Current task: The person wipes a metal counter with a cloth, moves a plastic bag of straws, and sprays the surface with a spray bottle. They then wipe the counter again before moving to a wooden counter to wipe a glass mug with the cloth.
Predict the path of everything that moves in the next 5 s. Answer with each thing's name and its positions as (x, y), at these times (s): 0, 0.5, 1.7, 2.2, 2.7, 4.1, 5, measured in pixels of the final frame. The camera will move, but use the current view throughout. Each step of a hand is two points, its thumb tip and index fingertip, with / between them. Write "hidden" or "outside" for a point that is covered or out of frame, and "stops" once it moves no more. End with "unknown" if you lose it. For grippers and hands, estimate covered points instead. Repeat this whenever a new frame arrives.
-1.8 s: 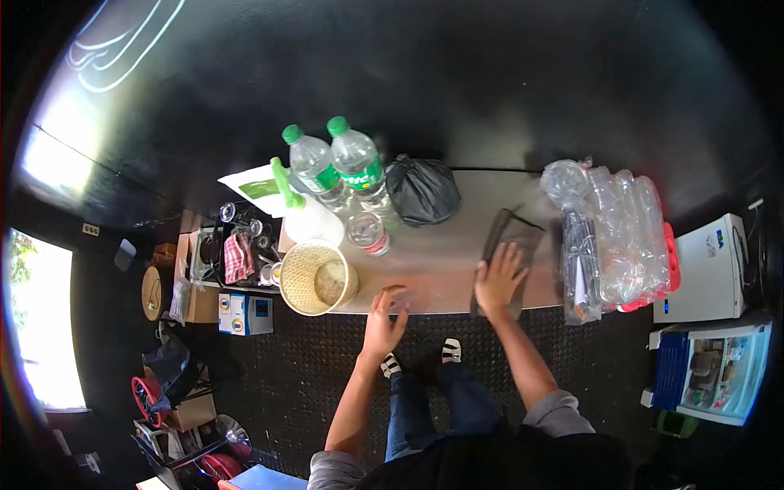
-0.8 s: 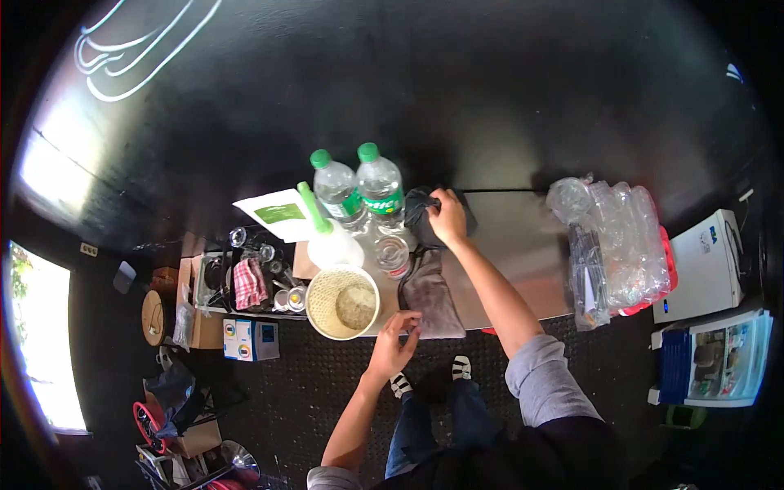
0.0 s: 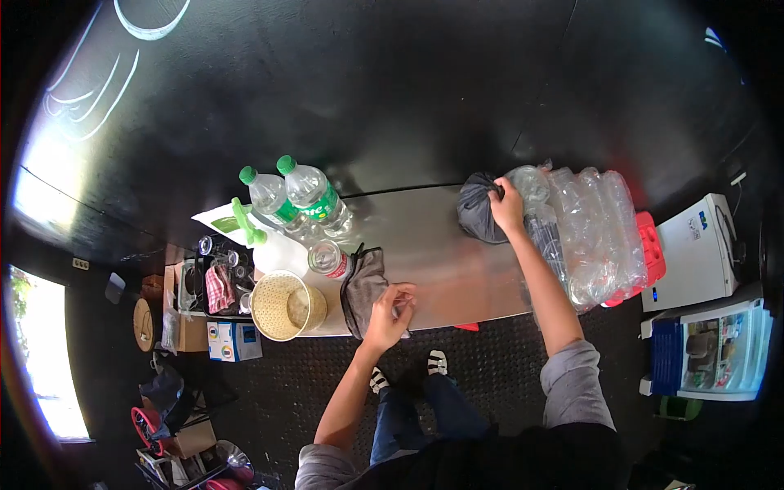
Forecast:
gray cloth: (365, 288) (365, 288) (365, 288) (365, 288) (437, 256) (333, 300) (426, 259)
red and white tin can: (328, 260) (328, 260) (510, 255) stops
cream plastic basket: (287, 305) (287, 305) (355, 283) (335, 298) (292, 312) (240, 263) (238, 263)
left hand: (407, 301)/(413, 286) (355, 317)/(356, 302) (341, 309)/(334, 288) (326, 323)/(317, 303) (285, 333)/(281, 315) (239, 272)/(237, 269) (235, 287)/(211, 276)
right hand: (491, 188)/(495, 178) (357, 261)/(361, 213) (502, 265)/(525, 231) (473, 258)/(484, 225) (423, 263)/(430, 239) (322, 311)/(314, 292) (400, 270)/(408, 248)

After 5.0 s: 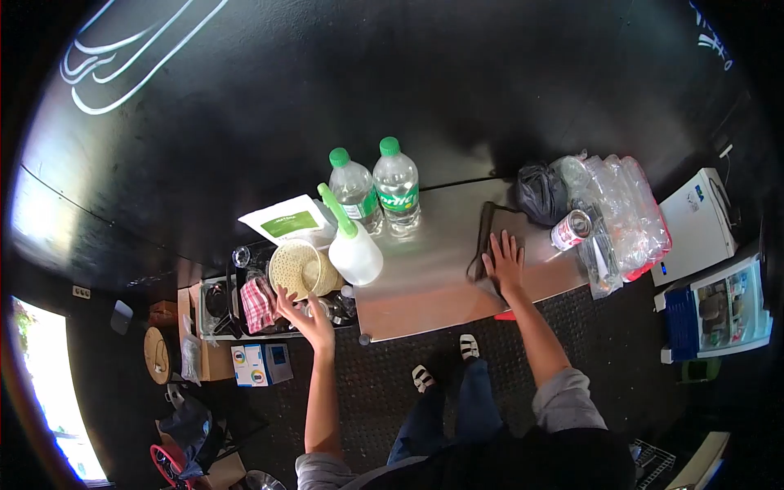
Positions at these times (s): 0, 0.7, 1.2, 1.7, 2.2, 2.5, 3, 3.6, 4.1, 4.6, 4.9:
gray cloth: (497, 245) (440, 284) (440, 284) (440, 284) (487, 222) (433, 293) (445, 253) (454, 260) (460, 262) (431, 254) (441, 261)
clear Sprite bottle with green cap: (397, 187) (394, 182) (465, 188) (419, 245) (393, 252) (424, 227) (514, 168) stops
clear Sprite bottle with green cap: (355, 192) (356, 192) (355, 192) (355, 192) (355, 192) (355, 192) (355, 192) (355, 192) (366, 193) (409, 180) (465, 170)
left hand: (311, 292)/(278, 283) (354, 156)/(336, 143) (445, 196)/(412, 145) (448, 253)/(404, 223) (425, 259)/(382, 237) (452, 234)/(409, 211) (534, 179)/(502, 151) (429, 159)/(402, 131) (362, 158)/(349, 152) (413, 140)/(399, 129) (472, 134)/(459, 124)
right hand: (477, 258)/(483, 236) (384, 165)/(396, 147) (458, 171)/(466, 159) (471, 227)/(473, 206) (481, 218)/(493, 199) (421, 275)/(414, 254) (461, 267)/(454, 247) (458, 266)/(448, 241) (465, 266)/(462, 240) (405, 258)/(405, 232) (421, 269)/(416, 243)

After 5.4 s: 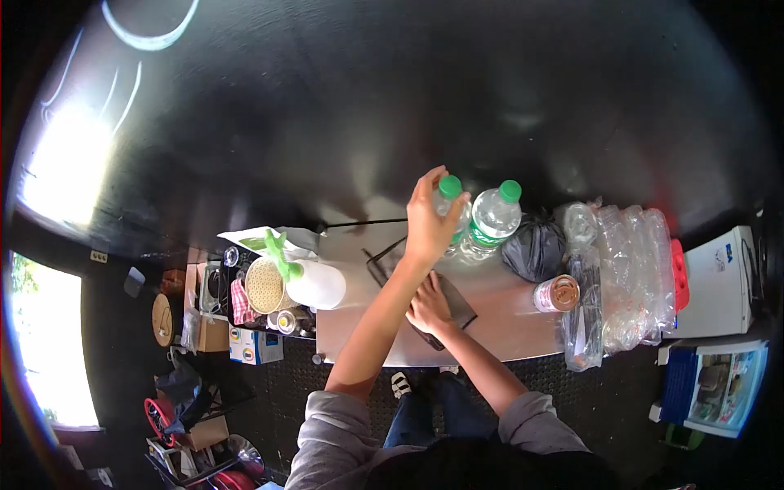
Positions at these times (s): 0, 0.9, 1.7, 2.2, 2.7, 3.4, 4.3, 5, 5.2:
gray cloth: (429, 292) (400, 278) (340, 314) (324, 342) (381, 329) (400, 276) (362, 325) (418, 332) (519, 339)
white spray bottle with green trigger: (310, 281) (275, 307) (224, 340) (229, 352) (236, 351) (234, 335) (322, 242) (316, 248) (313, 246)
left hand: (462, 193)/(443, 170) (275, 309)/(256, 291) (210, 344)/(199, 324) (214, 360)/(202, 338) (218, 360)/(205, 338) (213, 343)/(205, 320) (323, 237)/(303, 218) (331, 269)/(288, 253) (357, 331)/(329, 311)
right hand: (401, 301)/(406, 275) (385, 272)/(393, 249) (335, 314)/(329, 292) (324, 355)/(311, 336) (377, 348)/(378, 327) (392, 258)/(409, 240) (358, 342)/(352, 319) (406, 341)/(406, 319) (500, 355)/(513, 335)

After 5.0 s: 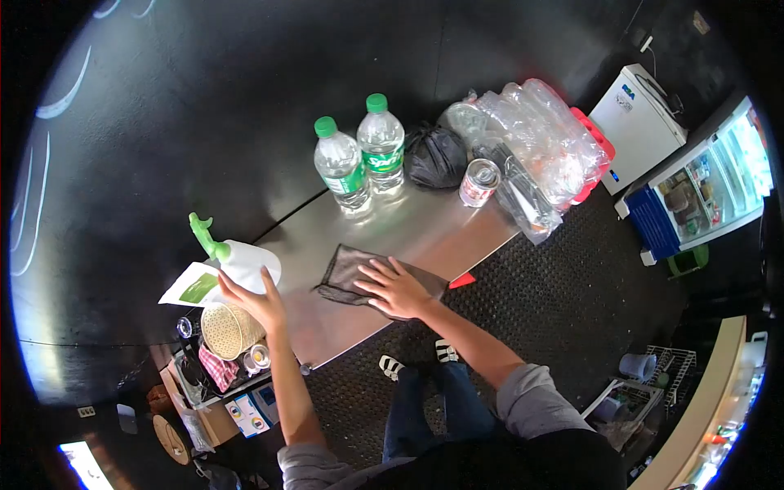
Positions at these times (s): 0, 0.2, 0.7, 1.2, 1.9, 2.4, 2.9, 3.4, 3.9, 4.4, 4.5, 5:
gray cloth: (374, 281) (467, 234) (425, 241) (332, 341) (415, 300) (394, 364) (362, 358) (353, 325) (345, 324) stops
cream plastic basket: (230, 330) (230, 330) (230, 330) (230, 330) (230, 330) (230, 330) (230, 330) (230, 330) (230, 325) (258, 336) (271, 311) (288, 221)
left hand: (263, 265)/(218, 268) (316, 309)/(279, 301) (321, 365)/(292, 359) (324, 392)/(299, 387) (392, 354)/(373, 343) (364, 360)/(363, 355) (332, 344)/(320, 329) (334, 355)/(333, 338) (226, 341)/(223, 338) (242, 358)/(239, 341) (249, 336)/(246, 320) (260, 274)/(244, 276)
right hand: (370, 300)/(357, 279) (463, 262)/(462, 237) (402, 244)/(405, 219) (339, 363)/(317, 353) (435, 303)/(429, 295) (417, 334)/(393, 328) (366, 305)/(360, 297) (389, 337)/(381, 331) (300, 361)/(295, 356) (285, 369)/(264, 305) (287, 347)/(285, 278) (286, 253)/(313, 199)

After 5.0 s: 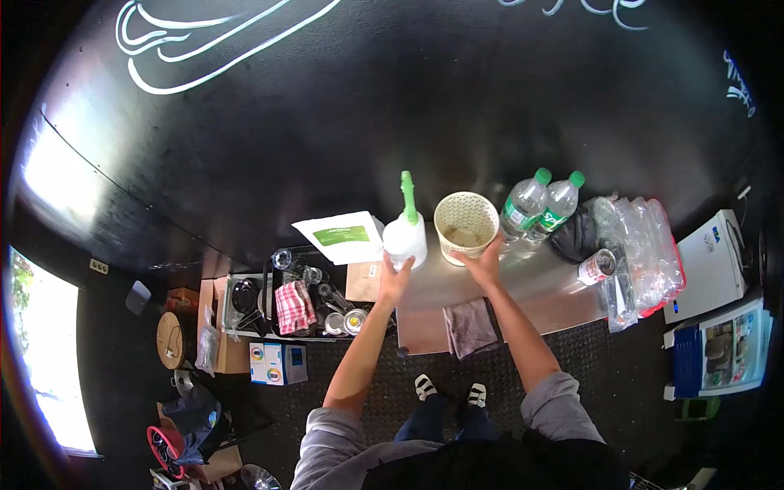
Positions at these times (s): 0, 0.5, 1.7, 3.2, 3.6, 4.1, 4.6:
gray cloth: (469, 327) (469, 327) (469, 327) (486, 316) (551, 307) (412, 316) (450, 305)
white pouch with green label: (342, 236) (350, 239) (400, 298) (549, 245) stops
left hand: (411, 254)/(385, 247) (328, 229)/(326, 217) (388, 275)/(391, 268) (488, 308)/(482, 291) (420, 341)/(413, 332) (367, 372)/(362, 363) (377, 368)/(369, 353)
right hand: (453, 249)/(494, 220) (454, 265)/(494, 236) (495, 325)/(504, 297) (467, 340)/(464, 316) (540, 307)/(551, 287) (403, 326)/(395, 305) (443, 307)/(443, 285)

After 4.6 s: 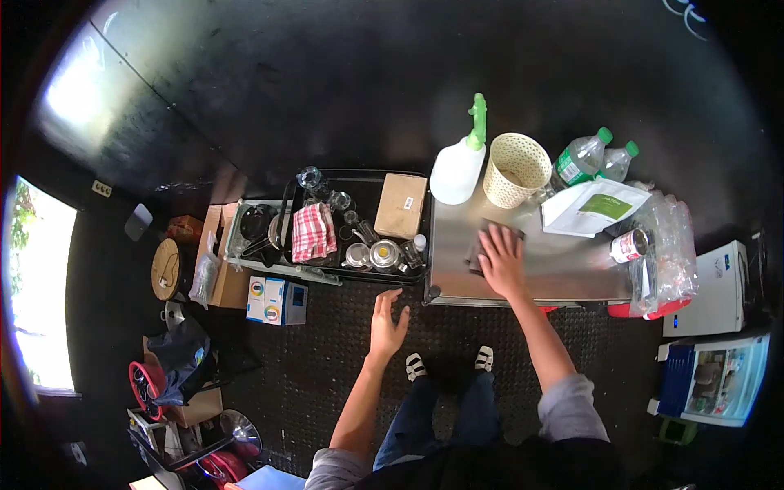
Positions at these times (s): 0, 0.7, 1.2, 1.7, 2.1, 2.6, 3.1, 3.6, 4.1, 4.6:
gray cloth: (494, 247) (516, 260) (516, 259) (515, 259) (485, 229) (577, 273) (602, 279) (632, 297) (545, 309) (621, 401)
white spray bottle with green trigger: (459, 165) (459, 165) (461, 163) (482, 165) stops
left hand: (406, 305)/(400, 287) (527, 199)/(502, 161) (479, 177)/(442, 143) (496, 183)/(462, 146) (422, 245)/(401, 222) (460, 276)/(449, 256) (528, 293)/(525, 273) (543, 309)/(541, 289) (514, 314)/(507, 295) (627, 384)/(629, 375)
right hand: (484, 250)/(487, 226) (502, 268)/(505, 243) (503, 268)/(506, 243) (504, 268)/(507, 243) (467, 230)/(476, 208) (563, 280)/(570, 260) (587, 282)/(594, 264) (631, 295)/(634, 288) (553, 310)/(553, 297) (627, 411)/(639, 392)

